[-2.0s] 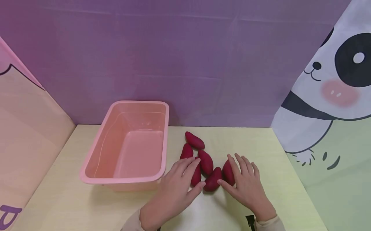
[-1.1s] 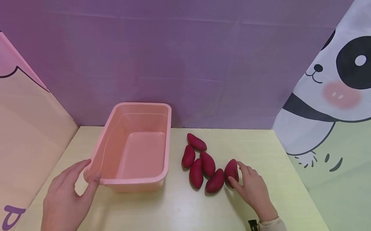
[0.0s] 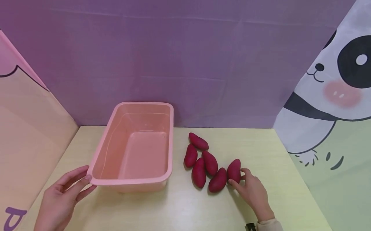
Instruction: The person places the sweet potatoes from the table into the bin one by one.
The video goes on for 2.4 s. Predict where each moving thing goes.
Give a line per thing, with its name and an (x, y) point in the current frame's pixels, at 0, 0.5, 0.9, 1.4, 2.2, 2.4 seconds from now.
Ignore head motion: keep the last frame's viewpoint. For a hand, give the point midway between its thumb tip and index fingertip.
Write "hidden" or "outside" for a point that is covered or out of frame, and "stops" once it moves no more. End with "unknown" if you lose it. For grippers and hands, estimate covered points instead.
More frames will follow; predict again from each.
purple-red sweet potato: (234, 172) (233, 169) (234, 163) (227, 150) (188, 127) (173, 123)
right hand: (229, 174) (231, 171) (231, 167) (227, 154) (190, 131) (176, 127)

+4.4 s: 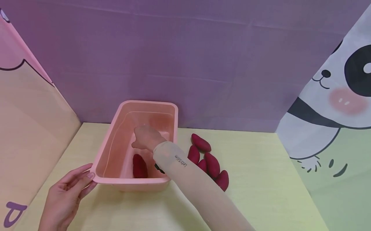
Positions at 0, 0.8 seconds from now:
right hand: (130, 142) (129, 133)

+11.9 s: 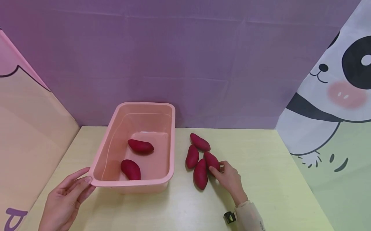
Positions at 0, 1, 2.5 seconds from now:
purple-red sweet potato: (212, 162) (212, 155) (141, 118)
right hand: (209, 165) (209, 156) (141, 123)

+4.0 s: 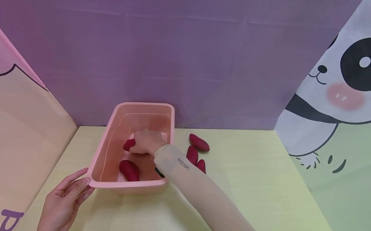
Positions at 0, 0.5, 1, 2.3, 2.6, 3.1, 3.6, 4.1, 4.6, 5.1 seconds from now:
purple-red sweet potato: (131, 145) (145, 164) stops
right hand: (132, 151) (129, 141) (124, 134) (189, 135) (198, 139) (199, 141) (197, 143) (196, 144) (196, 142) (194, 138)

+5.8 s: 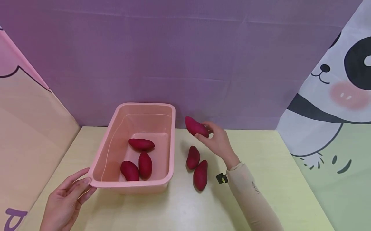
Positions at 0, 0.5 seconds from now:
purple-red sweet potato: (197, 128) (184, 123)
right hand: (193, 129) (181, 125)

